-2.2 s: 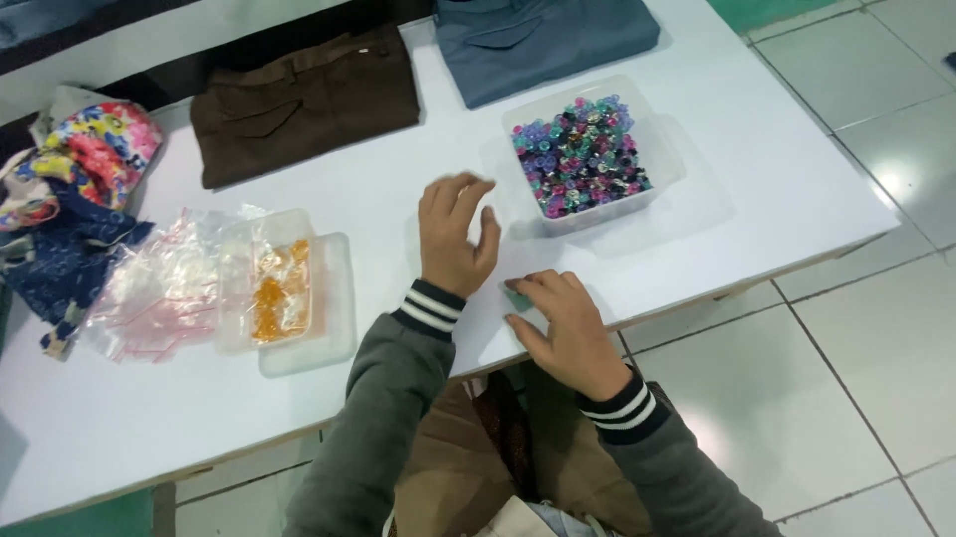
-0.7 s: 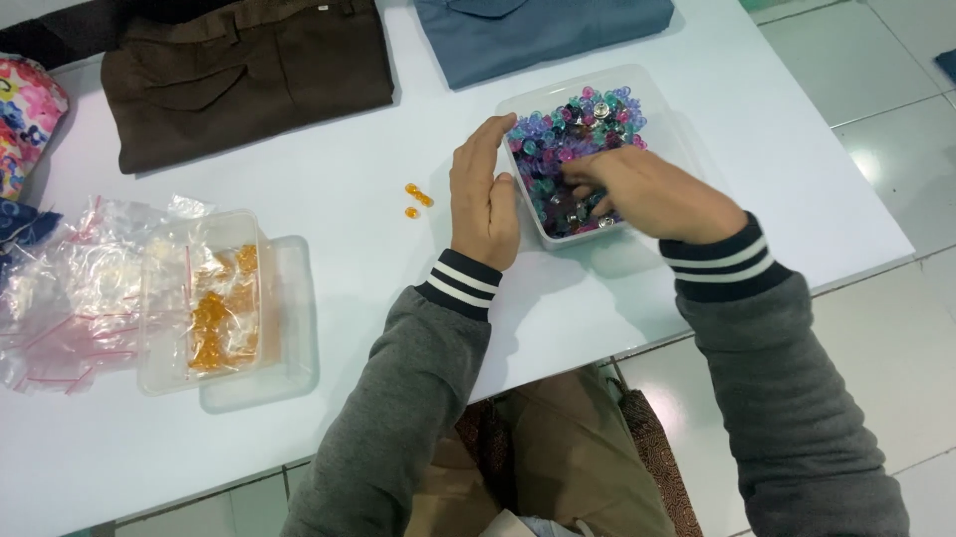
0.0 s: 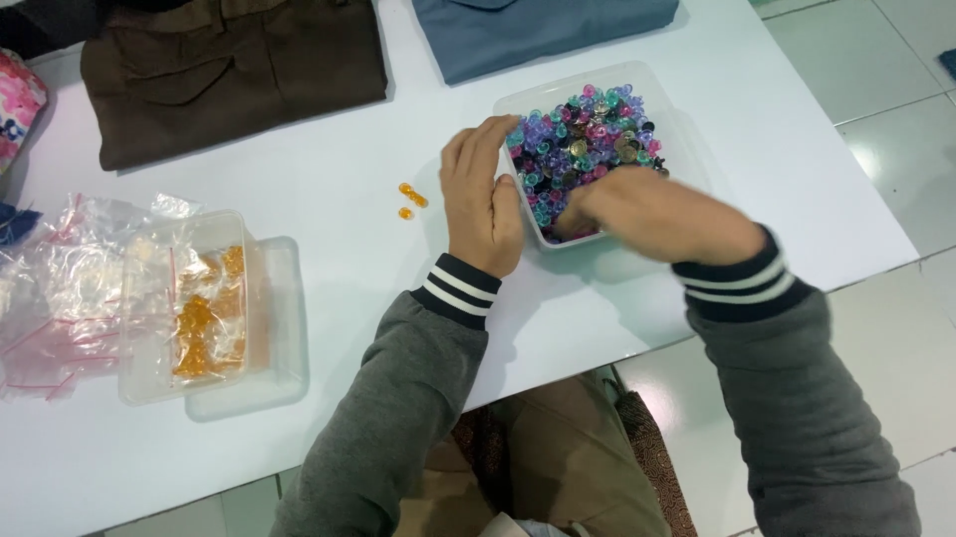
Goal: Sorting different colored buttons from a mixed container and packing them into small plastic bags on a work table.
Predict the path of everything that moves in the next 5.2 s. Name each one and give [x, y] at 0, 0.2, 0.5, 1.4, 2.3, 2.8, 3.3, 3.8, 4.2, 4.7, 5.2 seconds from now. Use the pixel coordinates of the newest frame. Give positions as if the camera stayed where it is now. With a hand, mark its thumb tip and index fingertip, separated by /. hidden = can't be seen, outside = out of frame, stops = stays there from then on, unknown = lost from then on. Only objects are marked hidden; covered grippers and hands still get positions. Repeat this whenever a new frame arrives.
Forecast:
small orange button: hidden hidden hidden hidden [584, 154] [563, 150] [540, 145] [516, 140] stops
left hand: [501, 177]/[520, 124] [511, 186]/[541, 169] [511, 185]/[541, 168] [509, 178]/[536, 155] [505, 180]/[534, 160] [548, 171]/[554, 137] [544, 160]/[551, 135] [514, 148]/[530, 129] stops
right hand: [578, 200]/[558, 225] [565, 198]/[564, 237] [585, 175]/[557, 182] [674, 103]/[626, 94] [577, 168]/[563, 140] [562, 144]/[565, 164] [557, 127]/[553, 190] [576, 191]/[570, 216] [607, 152]/[600, 147] [594, 166]/[582, 146] [624, 123]/[608, 110]

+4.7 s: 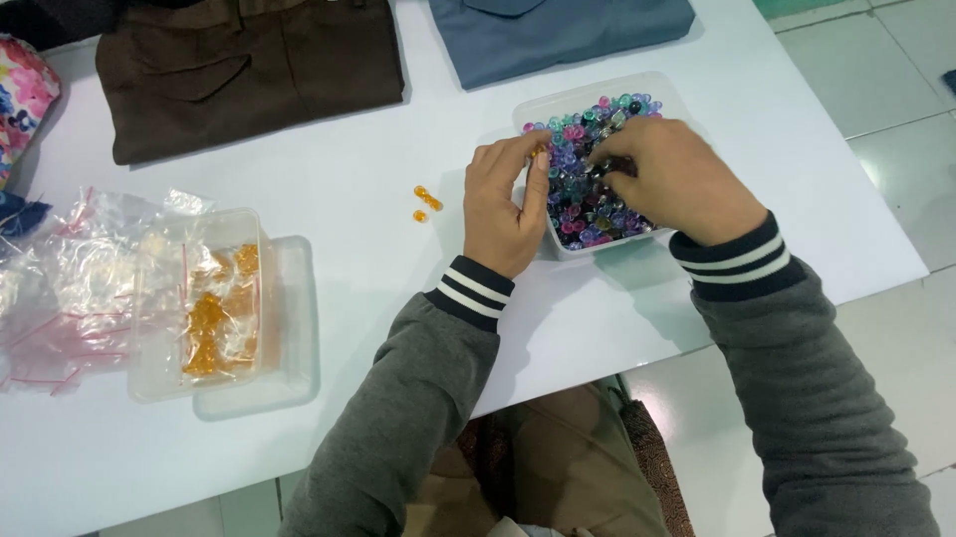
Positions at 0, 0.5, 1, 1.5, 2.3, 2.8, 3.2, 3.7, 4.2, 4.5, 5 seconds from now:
small orange button: [538, 149] [540, 148] [543, 151] [539, 167] [415, 233] [419, 236] [422, 238] stops
small orange button: hidden hidden hidden hidden [517, 187] [432, 232] [428, 233] [438, 235] stops
left hand: [540, 156]/[554, 134] [541, 159]/[553, 135] [546, 157]/[558, 127] [546, 170]/[548, 149] [415, 240]/[413, 225] [425, 244]/[413, 228] [415, 247]/[414, 239] [407, 252]/[407, 224] [412, 238]/[397, 185] [421, 237]/[431, 204] [441, 253]/[469, 218]
right hand: [611, 176]/[599, 156] [642, 134]/[627, 122] [602, 166]/[600, 151] [607, 153]/[610, 141] [518, 202]/[515, 187] [437, 235]/[434, 223] [438, 239]/[431, 226] [451, 218]/[436, 209] [453, 221]/[436, 199] [459, 227]/[442, 199] [481, 308]/[472, 288]

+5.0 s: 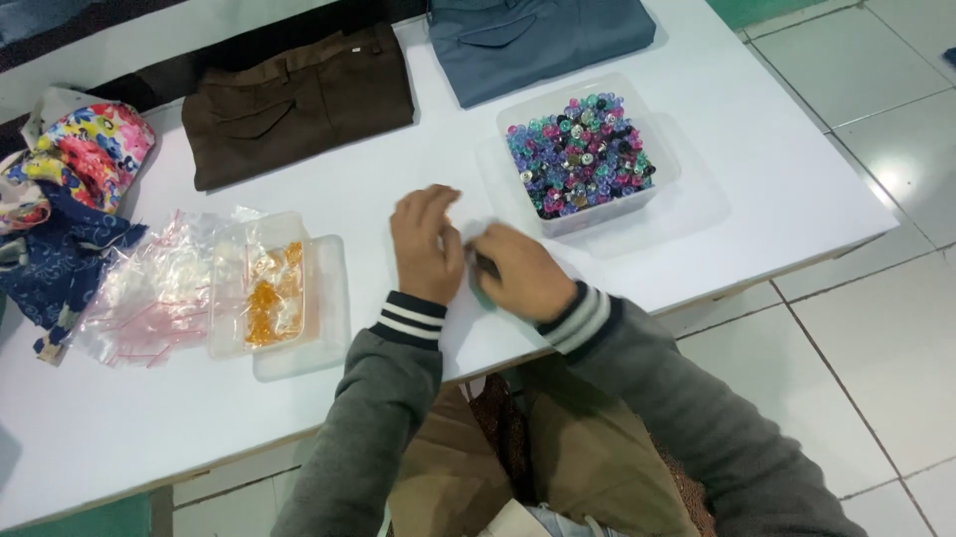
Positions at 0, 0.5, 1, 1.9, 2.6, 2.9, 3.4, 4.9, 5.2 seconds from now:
left hand: [440, 226]/[460, 193] [501, 206]/[533, 175] [498, 207]/[522, 172] [495, 209]/[527, 178] [501, 208]/[523, 172] stops
right hand: [479, 274]/[471, 259] [558, 144]/[540, 165] [579, 184]/[562, 200] [550, 135]/[532, 143] [622, 152]/[599, 175] [600, 184]/[592, 216] [587, 190]/[616, 205] [555, 158]/[589, 206] [553, 158]/[565, 203]

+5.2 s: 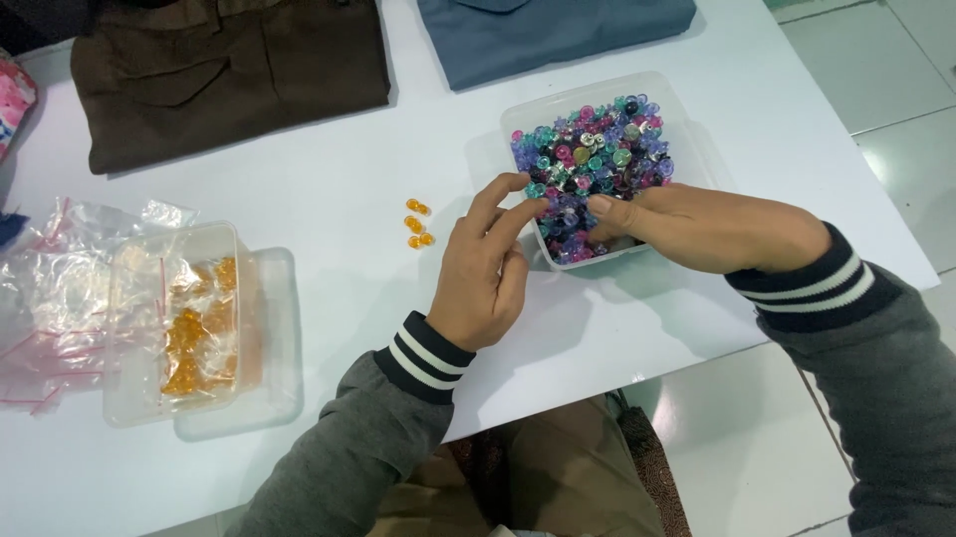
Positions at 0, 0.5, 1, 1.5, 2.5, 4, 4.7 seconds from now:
clear tub of mixed colored buttons: [593, 172] [593, 172] [593, 172] [593, 172] [614, 179] [609, 165] [606, 169]
left hand: [513, 249]/[545, 207] [511, 248]/[547, 206] [564, 273]/[564, 239] [591, 290]/[576, 237] [638, 269]/[572, 258] [636, 187]/[615, 209] [610, 133]/[643, 120]
right hand: [588, 200]/[585, 242] [626, 109]/[576, 145] [585, 236]/[688, 264] [603, 223]/[598, 248] [750, 195]/[678, 184] [735, 262]/[678, 204] [733, 255]/[674, 200]

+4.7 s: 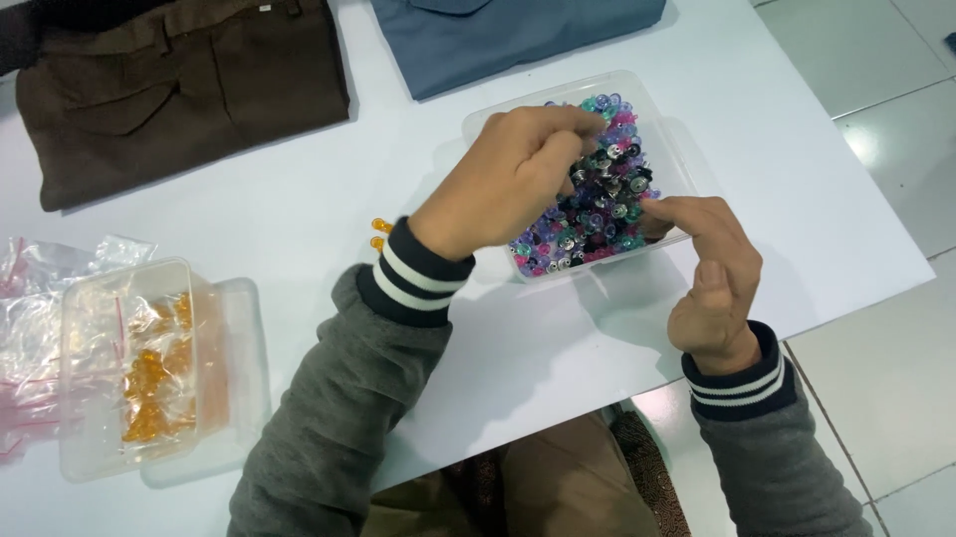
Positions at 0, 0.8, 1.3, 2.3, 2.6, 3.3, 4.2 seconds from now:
clear tub of mixed colored buttons: [571, 179] [557, 188] [541, 183] stops
left hand: [568, 143]/[607, 124] [481, 204]/[519, 144] [491, 204]/[524, 161] [486, 199]/[524, 158] [492, 209]/[523, 171] [489, 210]/[522, 173] [487, 202]/[527, 175]
right hand: [708, 266]/[646, 207] [579, 197]/[563, 191] [649, 222]/[590, 227] [577, 235]/[541, 217] [610, 243]/[568, 240] [593, 158]/[545, 127] [585, 149]/[561, 134]

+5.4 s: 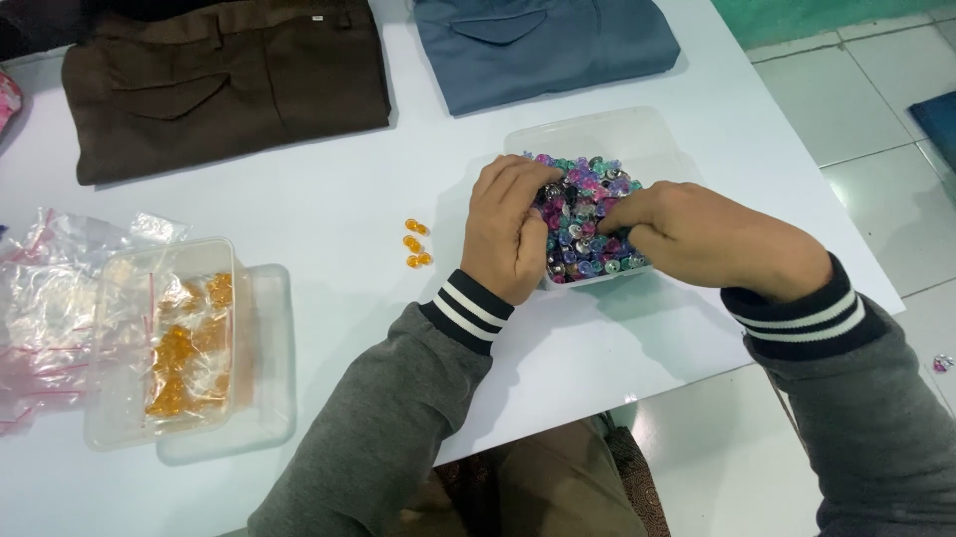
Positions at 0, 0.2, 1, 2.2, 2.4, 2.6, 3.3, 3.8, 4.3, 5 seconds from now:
left hand: [533, 215]/[559, 179] [528, 213]/[558, 177] [524, 210]/[562, 178] [530, 212]/[560, 180] [525, 209]/[553, 166] [515, 205]/[544, 151] [512, 208]/[537, 143] [515, 207]/[536, 150] [508, 206]/[532, 150] [500, 201]/[529, 145]
right hand: [640, 229]/[592, 238] [611, 221]/[614, 236] [645, 197]/[600, 206] [657, 181]/[611, 147] [656, 219]/[609, 225] [591, 257]/[559, 255] [592, 210]/[584, 167] [623, 171]/[590, 161] [544, 258]/[547, 213] [560, 189]/[535, 161]

